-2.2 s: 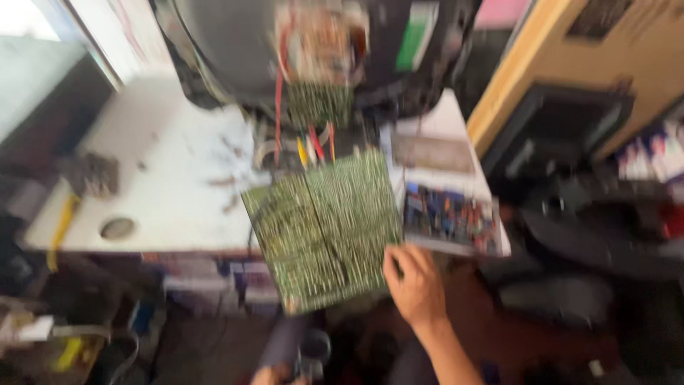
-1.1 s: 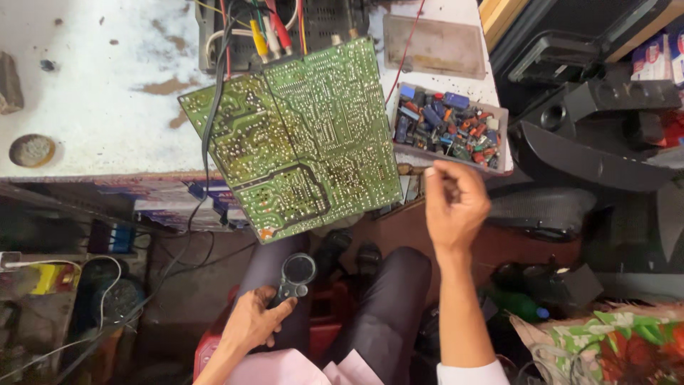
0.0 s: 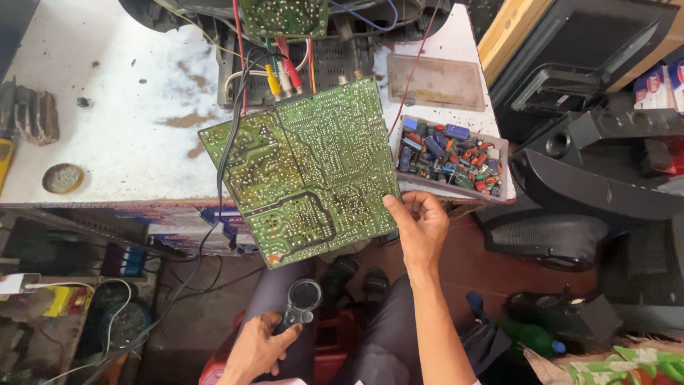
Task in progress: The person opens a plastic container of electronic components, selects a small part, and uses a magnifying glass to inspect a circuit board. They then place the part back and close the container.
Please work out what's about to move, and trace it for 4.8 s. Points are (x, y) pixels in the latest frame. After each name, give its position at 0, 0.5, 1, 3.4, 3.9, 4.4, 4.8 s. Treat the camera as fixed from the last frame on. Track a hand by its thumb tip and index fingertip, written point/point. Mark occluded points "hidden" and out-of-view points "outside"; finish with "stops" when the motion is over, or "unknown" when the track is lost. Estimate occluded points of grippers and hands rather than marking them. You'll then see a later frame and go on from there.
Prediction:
black magnifying glass: (301, 303) (302, 302) (301, 302) (243, 331) (146, 266) hidden hidden
left hand: (298, 327)/(288, 338) (299, 324)/(291, 334) (298, 324)/(290, 336) (217, 360)/(220, 361) (159, 295)/(141, 300) (220, 205)/(202, 200) (211, 205)/(198, 193)
right hand: (389, 198)/(400, 202) (388, 198)/(400, 202) (389, 199)/(401, 201) (395, 281)/(422, 269) (397, 309)/(432, 285) (387, 315)/(424, 291) (411, 299)/(423, 299)

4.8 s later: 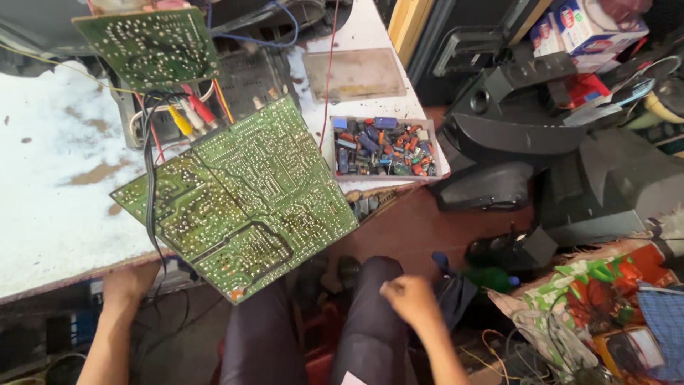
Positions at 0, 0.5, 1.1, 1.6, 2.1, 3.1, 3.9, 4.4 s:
translucent plastic lid: (354, 74) (354, 74) (354, 74) (354, 74) (354, 74) (350, 70) (390, 144) (390, 146)
small blue capacitor: hidden (385, 124) (399, 136) (404, 149) (388, 123) hidden hidden hidden
left hand: (161, 248)/(142, 239) (199, 354)/(188, 365) (282, 370)/(223, 323) (282, 368)/(223, 321) (281, 370)/(222, 322) (272, 331)/(215, 299) (284, 365)/(227, 315) (284, 367)/(228, 316)
right hand: (384, 282)/(395, 278) (400, 131)/(393, 113) (401, 141)/(401, 123) (407, 153)/(410, 140) (391, 135)/(394, 124) (365, 110)/(340, 43) (400, 185)/(376, 118) (401, 186)/(377, 119)

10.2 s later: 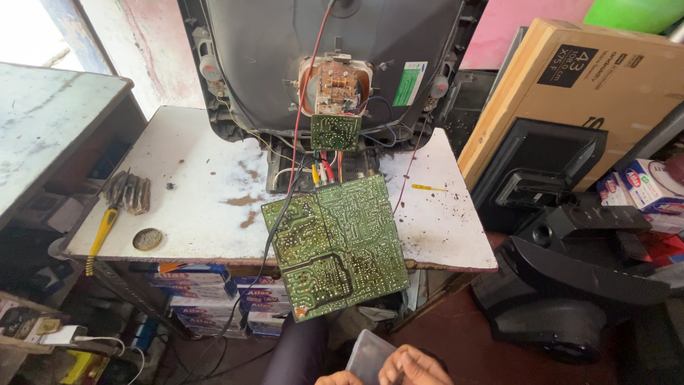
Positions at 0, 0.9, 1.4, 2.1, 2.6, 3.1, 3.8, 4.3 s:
plastic container of components: (372, 364) (369, 367) (394, 378) (405, 378) (405, 351) (401, 355) (396, 356) (364, 340)
translucent plastic lid: (371, 359) (369, 362) (392, 375) (408, 376) (405, 348) (402, 353) (396, 353) (364, 337)
thin dark rubber band: hidden hidden hidden hidden (422, 358) (400, 348) (393, 349) (425, 358)
right hand: (408, 355)/(401, 371) (401, 374)/(394, 345) outside/(390, 367) (435, 384)/outside outside (487, 376)/(473, 343) (423, 368)/(431, 356) (535, 373)/outside

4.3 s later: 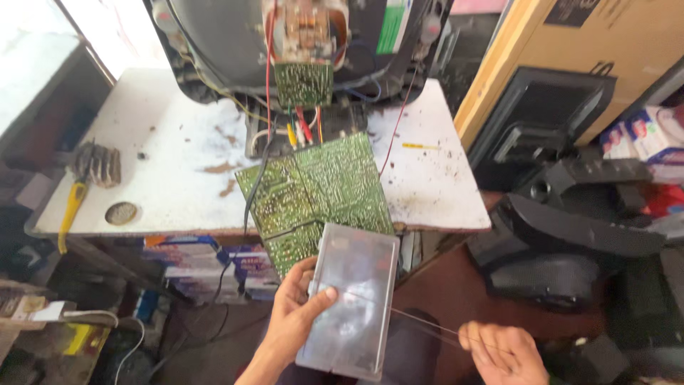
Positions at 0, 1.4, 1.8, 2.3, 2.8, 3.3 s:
plastic container of components: (349, 304) (360, 346) (374, 361) (336, 327) (230, 370) (134, 352)
translucent plastic lid: (349, 301) (363, 347) (374, 363) (336, 325) (229, 367) (131, 347)
thin dark rubber band: (411, 319) (349, 321) hidden hidden hidden (121, 332)
left hand: (333, 293)/(325, 260) (357, 353)/(364, 300) (358, 374)/(370, 324) (309, 340)/(316, 314) outside/(184, 384) outside
right hand: (522, 329)/(515, 363) (394, 317)/(391, 312) (374, 329)/(375, 322) (365, 330)/(344, 314) (252, 360)/(246, 350) (147, 338)/(140, 325)

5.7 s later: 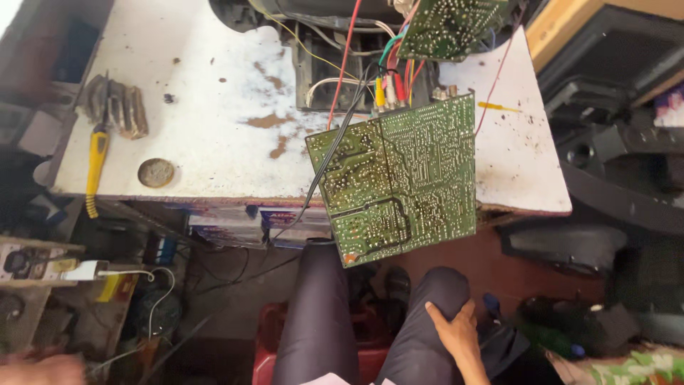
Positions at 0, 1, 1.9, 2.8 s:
black power cable: (323, 166) (319, 171) (272, 164) (270, 162)
left hand: (5, 353)/outside (311, 199)/(307, 188) (285, 179)/(270, 155) (337, 322)/(288, 292)

